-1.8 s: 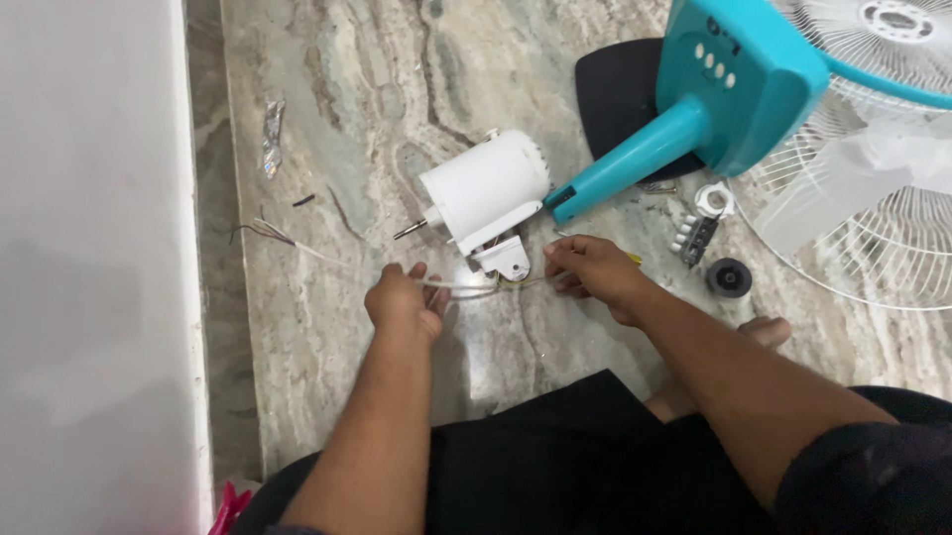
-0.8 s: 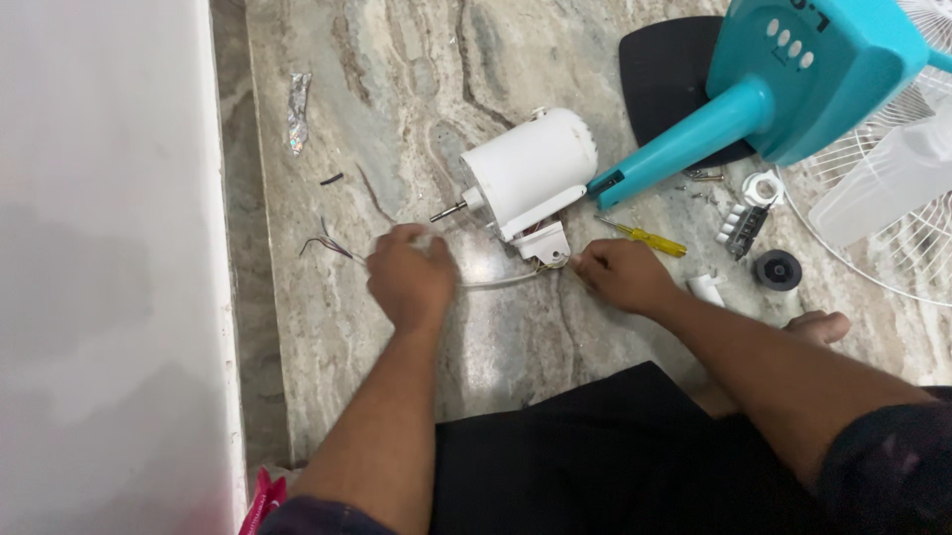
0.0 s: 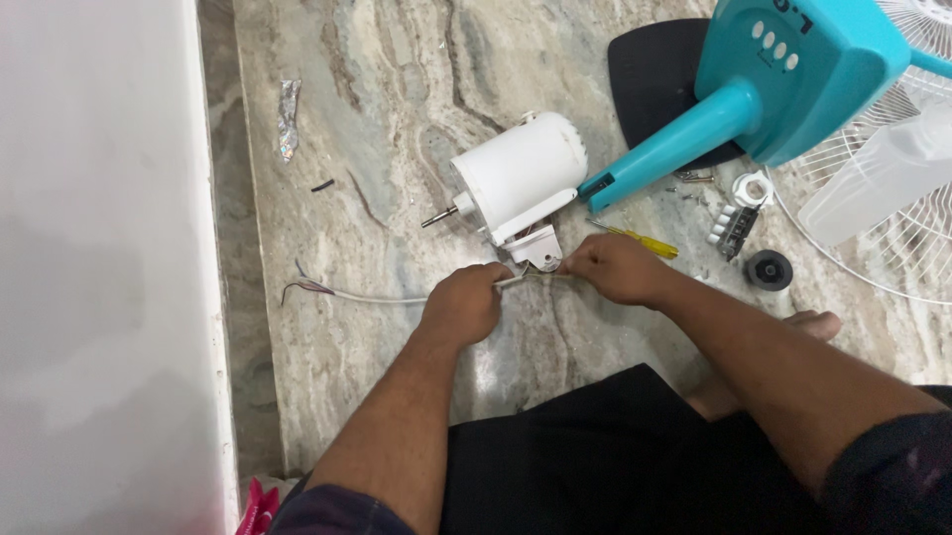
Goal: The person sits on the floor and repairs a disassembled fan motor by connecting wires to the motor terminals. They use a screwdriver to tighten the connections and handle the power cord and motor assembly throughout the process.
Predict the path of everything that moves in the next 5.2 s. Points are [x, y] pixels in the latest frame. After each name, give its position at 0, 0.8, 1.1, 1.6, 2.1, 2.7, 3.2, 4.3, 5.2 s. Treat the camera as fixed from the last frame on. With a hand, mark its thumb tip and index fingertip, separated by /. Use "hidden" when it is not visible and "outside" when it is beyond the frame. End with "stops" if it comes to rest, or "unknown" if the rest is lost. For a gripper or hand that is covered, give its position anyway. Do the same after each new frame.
white sleeved cable: [416, 300] [411, 294] [415, 298] [416, 310] [418, 312] [421, 302] [429, 328] [411, 325] [438, 341]
left hand: [494, 290]/[508, 279] [512, 281]/[512, 276] [522, 285]/[523, 278] [523, 293]/[522, 294] [523, 293]/[524, 295] [526, 293]/[520, 281] [530, 284]/[529, 283] [521, 292]/[513, 291] [580, 350]/[571, 309]
right hand: [566, 265]/[569, 275] [540, 269]/[545, 270] [544, 279]/[545, 277] [539, 294]/[538, 287] [538, 284]/[543, 283] [546, 284]/[544, 291] [540, 280]/[541, 292] [567, 287]/[570, 282] [600, 231]/[587, 243]

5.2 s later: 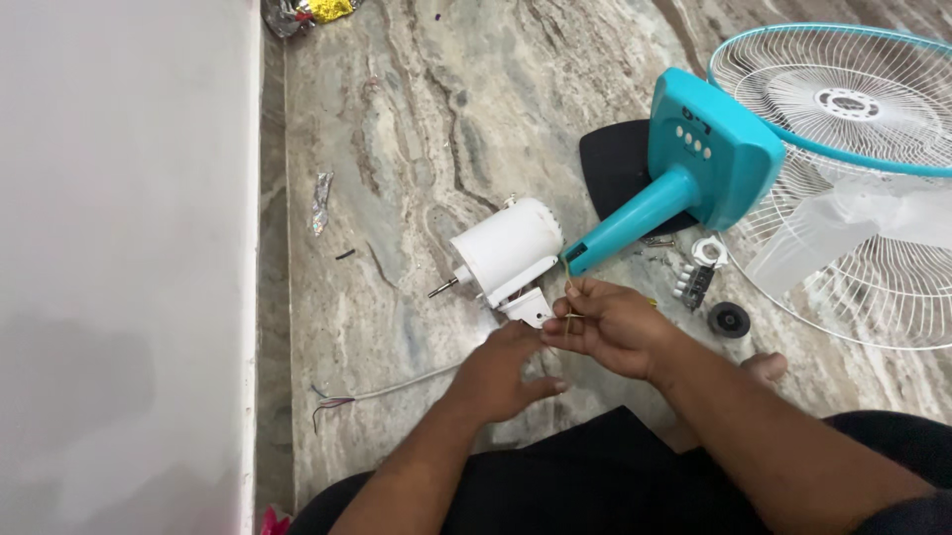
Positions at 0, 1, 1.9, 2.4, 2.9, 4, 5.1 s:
white fan motor: [507, 250] [507, 250] [507, 250] [507, 250] [496, 238] [488, 230] [483, 230]
white sleeved cable: [431, 374] [431, 374] [503, 364] [489, 399] [518, 353] [525, 345] [595, 338]
left hand: [558, 385]/[550, 351] [364, 345]/[334, 321] [499, 386]/[494, 380] [443, 344]/[441, 337] [494, 388]/[488, 389] [443, 398]/[441, 413] [473, 294]/[471, 303]
right hand: [572, 287]/[562, 297] [599, 322]/[615, 315] [520, 366]/[521, 379] [530, 350]/[526, 366] [546, 329]/[539, 331] [563, 299]/[558, 304] [572, 315]/[567, 302]

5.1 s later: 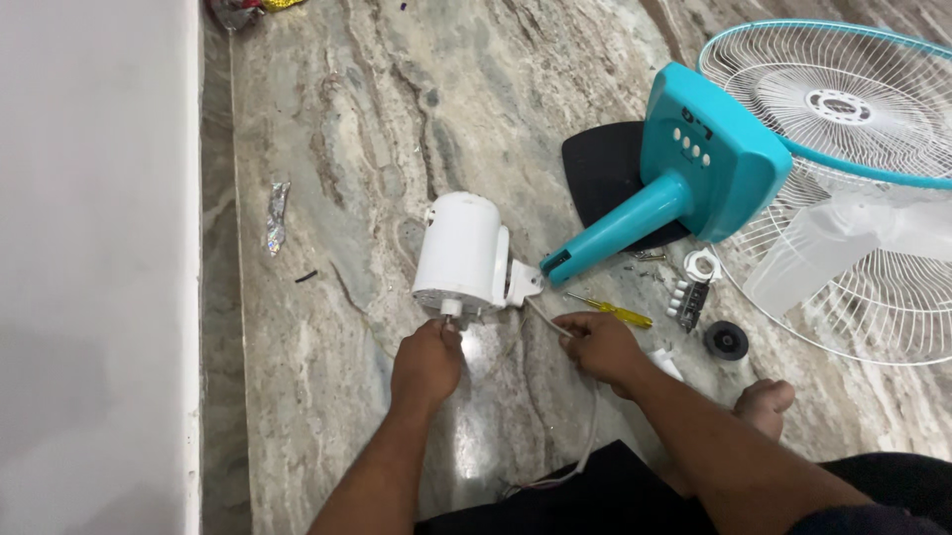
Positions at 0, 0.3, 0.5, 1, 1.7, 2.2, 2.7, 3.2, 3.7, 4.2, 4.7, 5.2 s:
white fan motor: [460, 253] [393, 255] [321, 278] [329, 279] [329, 279] [329, 279] [298, 269] stops
white sleeved cable: [589, 379] [551, 334] [507, 313] [514, 307] [504, 321] [495, 335] [478, 315] [456, 314] [466, 319] [464, 326] stops
left hand: [452, 324]/[450, 332] [394, 324]/[393, 333] [329, 356]/[328, 361] [414, 352]/[399, 338] [540, 384]/[539, 378] [439, 325]/[410, 330] [288, 329]/[320, 320] [508, 329]/[518, 339] [522, 322]/[532, 330] [533, 342]/[519, 332] [535, 341]/[523, 331] [475, 325]/[483, 323]
right hand: [560, 340]/[553, 325] [546, 358]/[535, 337] [540, 348]/[534, 331] [554, 342]/[551, 332] [534, 362]/[534, 356] [540, 387]/[521, 380] [554, 365]/[547, 355] [547, 361]/[534, 358] [605, 344]/[598, 349] [595, 330]/[583, 322] [584, 335]/[592, 363] [572, 353]/[577, 354]

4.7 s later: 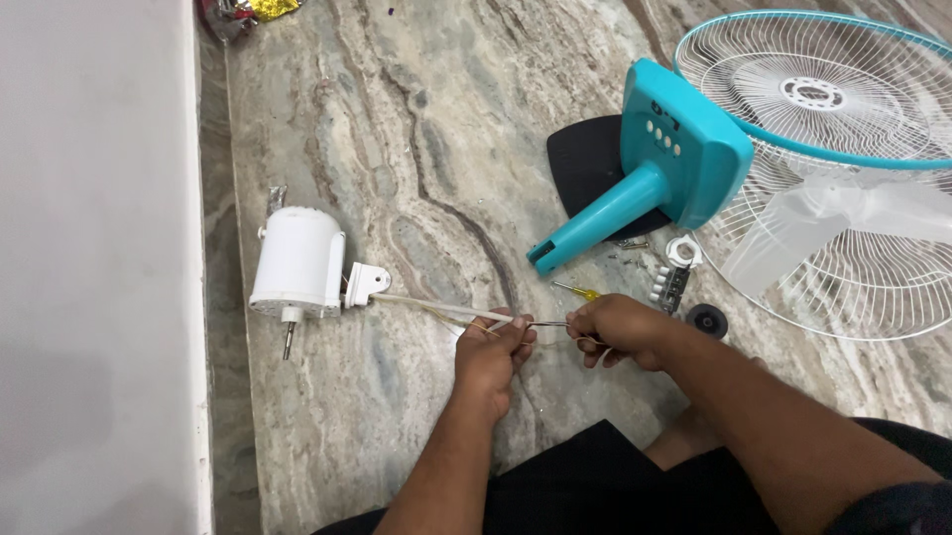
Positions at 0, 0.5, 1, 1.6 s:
white sleeved cable: [454, 309] [460, 312] [472, 311] [511, 300]
left hand: [521, 322]/[510, 313] [465, 311]/[474, 309] [480, 320]/[489, 327] [381, 324]/[333, 321]
right hand: [567, 315]/[575, 342] [556, 333]/[561, 334] [528, 332]/[534, 344] [577, 316]/[587, 307]

